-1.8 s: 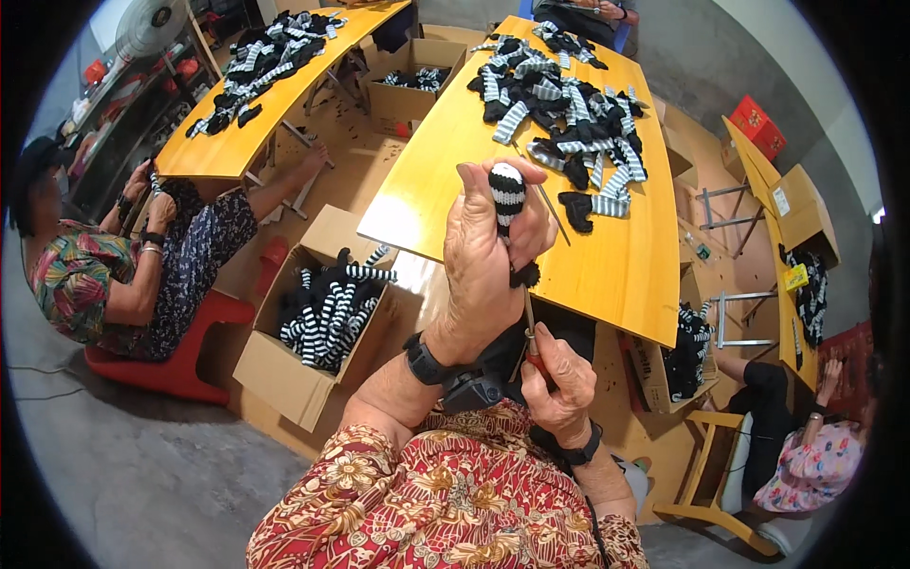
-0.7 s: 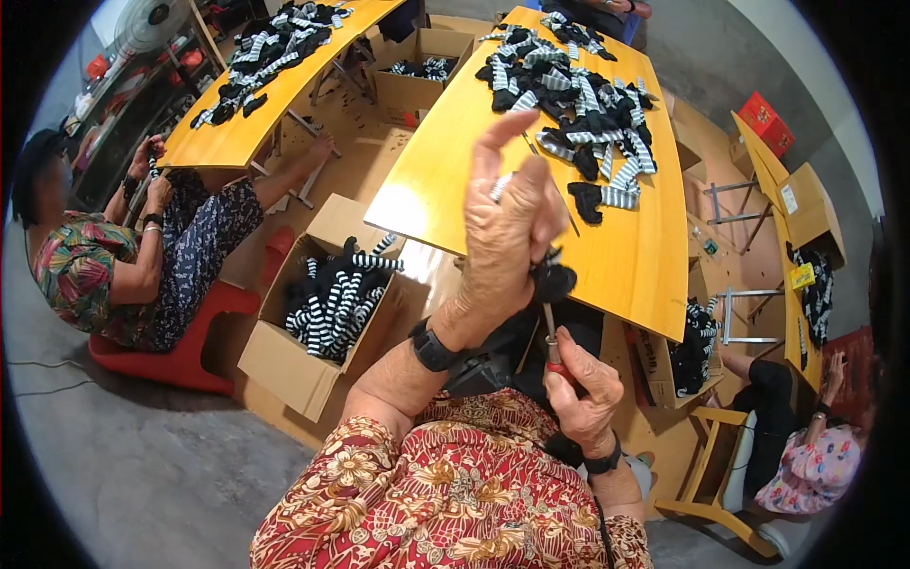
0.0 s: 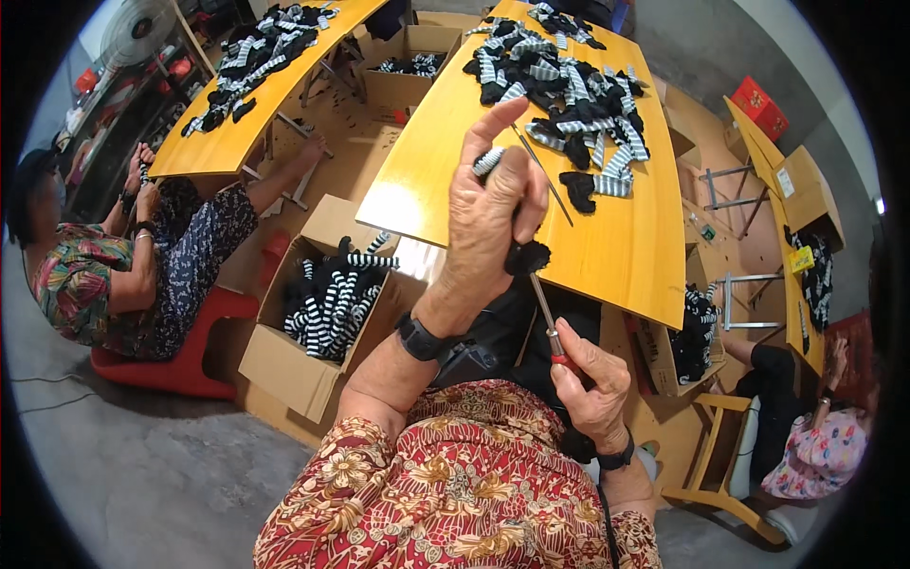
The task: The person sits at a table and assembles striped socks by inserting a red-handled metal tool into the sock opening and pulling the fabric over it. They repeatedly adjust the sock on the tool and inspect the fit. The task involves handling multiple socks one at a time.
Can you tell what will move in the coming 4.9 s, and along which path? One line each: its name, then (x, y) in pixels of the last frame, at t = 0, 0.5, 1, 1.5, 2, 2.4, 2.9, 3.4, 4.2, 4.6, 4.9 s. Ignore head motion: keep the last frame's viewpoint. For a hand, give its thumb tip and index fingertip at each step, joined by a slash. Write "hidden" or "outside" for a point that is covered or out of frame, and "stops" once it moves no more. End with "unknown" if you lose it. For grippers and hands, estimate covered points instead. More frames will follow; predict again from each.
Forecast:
black and white striped sock: (508, 211) (542, 193) (538, 208) (528, 202) (503, 182) (521, 188) (493, 178) (492, 180) (498, 169) (504, 189) (508, 203)
red-handled metal tool: (552, 333) (555, 333) (565, 300) (568, 292) (567, 295) (564, 289) (554, 287) (550, 300) (553, 285) (559, 283) (567, 299)
left hand: (516, 144)/(528, 108) (573, 185)/(576, 148) (497, 122)/(551, 118) (504, 134)/(549, 132) (475, 112)/(514, 106) (532, 146)/(549, 141) (445, 113)/(494, 109) (436, 130)/(482, 115) (442, 113)/(466, 102) (472, 123)/(502, 104) (462, 124)/(520, 109)
right hand: (560, 367)/(562, 320) (556, 364)/(562, 317) (566, 338)/(574, 278) (585, 325)/(580, 288) (586, 338)/(585, 300) (574, 323)/(582, 287) (571, 325)/(576, 284) (560, 341)/(571, 305) (567, 326)/(574, 291) (571, 314)/(573, 281) (579, 333)/(584, 299)

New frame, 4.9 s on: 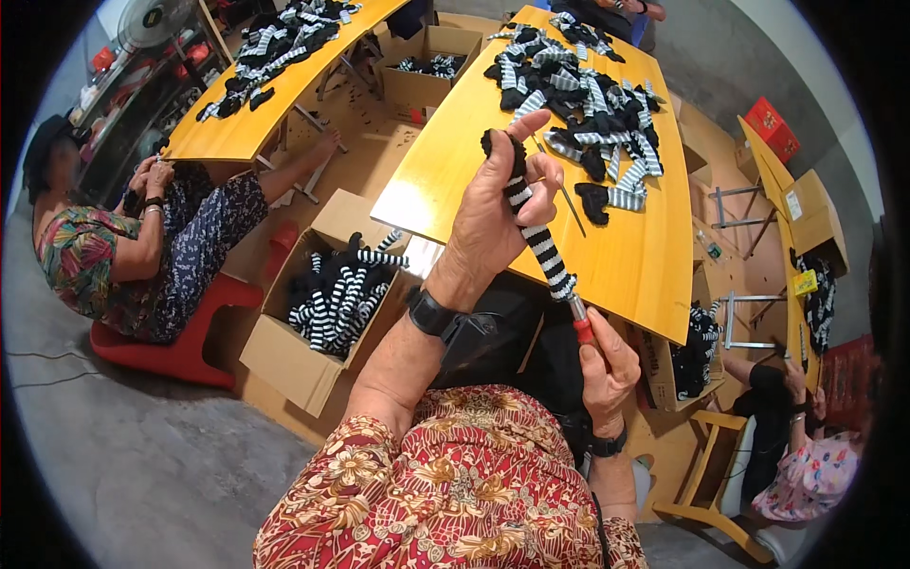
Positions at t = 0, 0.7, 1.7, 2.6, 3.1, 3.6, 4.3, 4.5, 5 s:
black and white striped sock: (528, 211) (521, 213) (527, 221) (556, 208) (547, 226) (530, 205) (536, 229) stops
red-handled metal tool: (577, 309) (573, 321) (569, 322) (584, 302) (585, 322) (571, 316) (570, 325) (567, 324) (566, 317)
left hand: (489, 129)/(545, 119) (473, 132)/(539, 125) (490, 149)/(541, 142) (556, 182)/(557, 162) (538, 179)/(553, 163) (495, 151)/(513, 139) (504, 158)/(546, 155) (499, 160)/(532, 149) (528, 169)/(536, 154)
right hand: (588, 343)/(594, 309) (584, 359)/(591, 329) (578, 355)/(585, 325) (590, 332)/(599, 302) (589, 333)/(598, 303) (578, 353)/(588, 321) (576, 343)/(586, 311) (572, 342)/(582, 309) (572, 332)/(581, 302)

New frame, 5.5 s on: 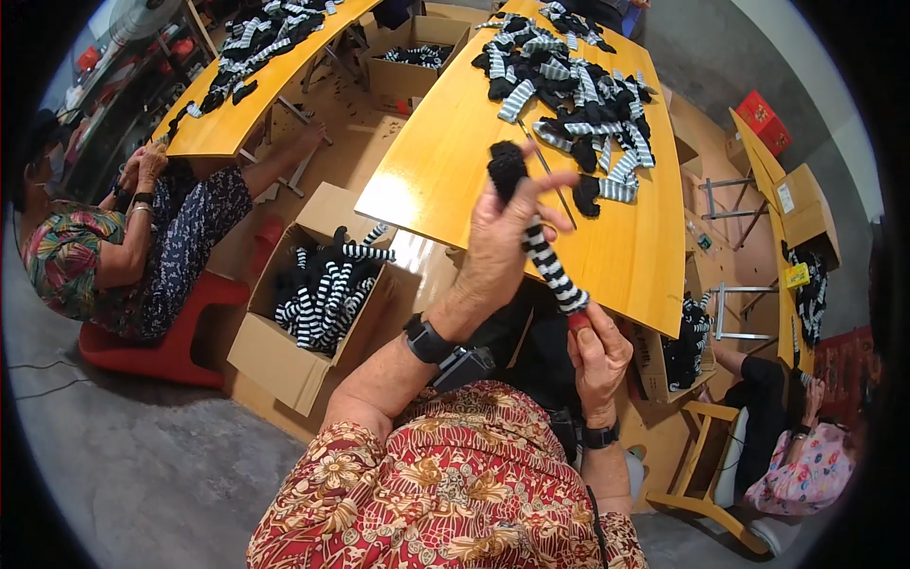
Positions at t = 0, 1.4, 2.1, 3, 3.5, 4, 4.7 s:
black and white striped sock: (532, 230) (525, 228) (526, 223) (546, 211) (517, 206) (535, 205) (541, 211)
red-handled metal tool: (577, 320) (563, 333) (566, 320) (564, 298) stops
left hand: (533, 179)/(540, 154) (488, 165)/(512, 151) (502, 176)/(516, 162) (538, 188)/(535, 199) (488, 155)/(500, 163) (507, 160)/(518, 166) (523, 180)/(532, 189)
right hand: (583, 334)/(581, 303) (563, 350)/(575, 319) (572, 333)/(578, 299) (564, 309)/(577, 275) (568, 330)/(570, 297) (572, 316)/(573, 284) (569, 312)/(569, 280)

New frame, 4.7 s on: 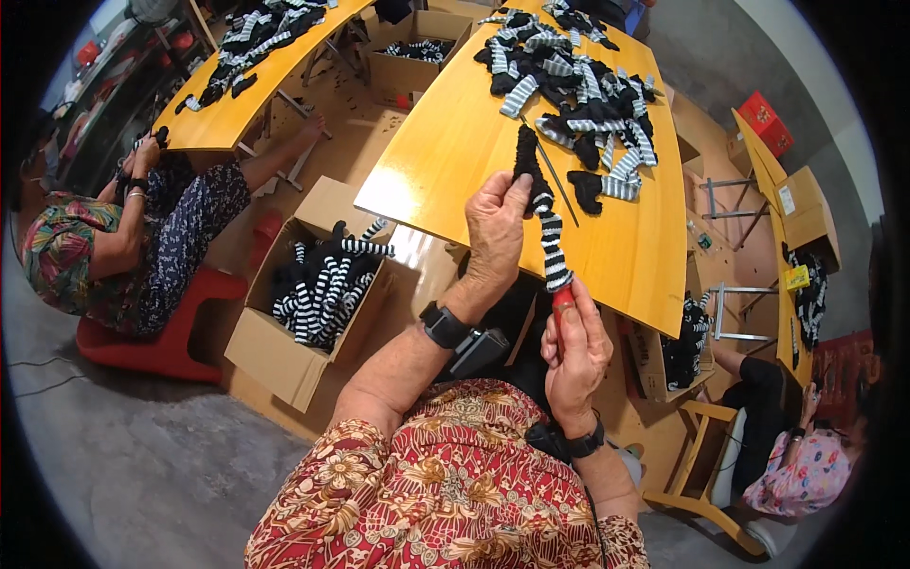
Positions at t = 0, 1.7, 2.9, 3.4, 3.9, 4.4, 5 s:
black and white striped sock: (545, 208) (543, 255) (560, 246) (533, 231) (525, 241) (491, 232) (523, 266)
red-handled metal tool: (562, 300) (589, 338) (594, 341) (576, 333) (576, 336) (556, 220) (548, 198)
left hand: (526, 176)/(535, 185) (524, 220)/(524, 198) (508, 209)/(513, 196) (502, 202)/(513, 193) (498, 194)/(506, 188) (468, 184)/(472, 175) (523, 230)/(523, 221)
right hand: (571, 311)/(571, 279) (609, 351)/(593, 324) (614, 355)/(599, 331) (582, 361)/(589, 331) (584, 359)/(589, 330) (568, 253)/(571, 227) (545, 219)/(543, 224)

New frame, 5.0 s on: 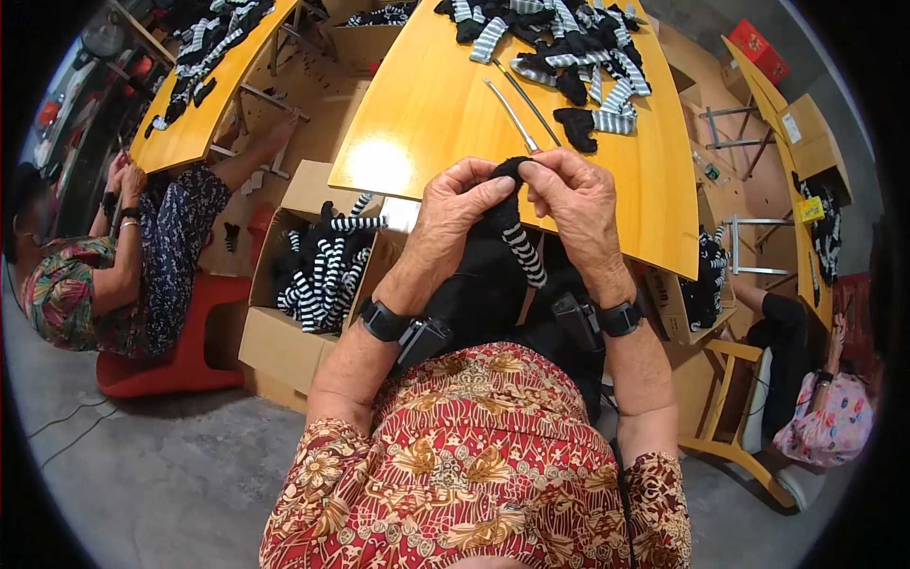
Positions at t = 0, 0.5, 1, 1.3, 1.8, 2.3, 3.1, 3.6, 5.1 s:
black and white striped sock: (512, 220) (525, 211) (509, 207) (523, 208) (540, 218) (520, 241) (325, 256) hidden hidden
black and white striped sock: (591, 124) (591, 124) (591, 124) (591, 124) (591, 124) (591, 124) (591, 124) (624, 136) (526, 192)
left hand: (506, 181)/(505, 171) (524, 180)/(518, 154) (518, 178)/(520, 172) (534, 184)/(535, 182) (525, 228)/(528, 225) (537, 263)/(537, 210) (319, 263)/(315, 251) (357, 231)/(361, 222) (529, 224)/(533, 215)
right hand: (528, 166)/(526, 171) (545, 175)/(542, 165) (540, 201)/(536, 187) (554, 186)/(551, 185) (575, 167)/(575, 176) (530, 208)/(532, 210) (578, 148)/(579, 142) (633, 132)/(634, 133) (549, 254)/(550, 249)

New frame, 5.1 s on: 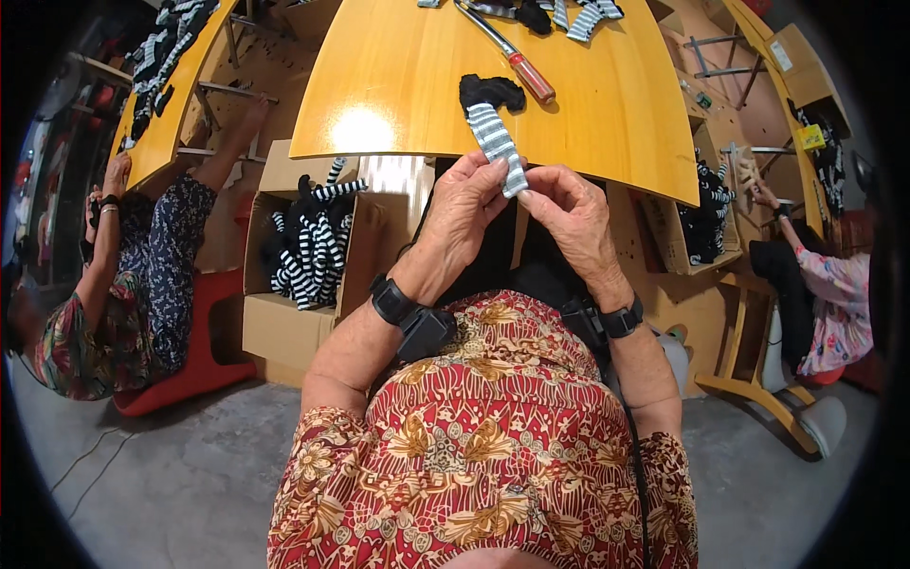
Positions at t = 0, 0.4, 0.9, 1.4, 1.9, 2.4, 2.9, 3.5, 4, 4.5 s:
black and white striped sock: (491, 128) (493, 126) (489, 118) (498, 123) (485, 137) (494, 132) (500, 148) (481, 147) (478, 153) (457, 150)
left hand: (501, 162)/(505, 152) (509, 159)/(509, 152) (505, 172)/(500, 159) (501, 169)/(501, 167) (518, 179)/(518, 184) (499, 178)/(504, 165) (505, 190)/(507, 193) (502, 181)/(501, 173) (506, 186)/(504, 185) (479, 173)/(469, 169)
right hand: (527, 191)/(528, 186) (529, 180)/(529, 180) (522, 171)/(520, 169) (515, 178)/(522, 175) (531, 176)/(528, 171) (526, 184)/(521, 183) (524, 169)/(531, 187) (516, 166)/(532, 182) (518, 150)/(525, 171) (511, 184)/(517, 188)

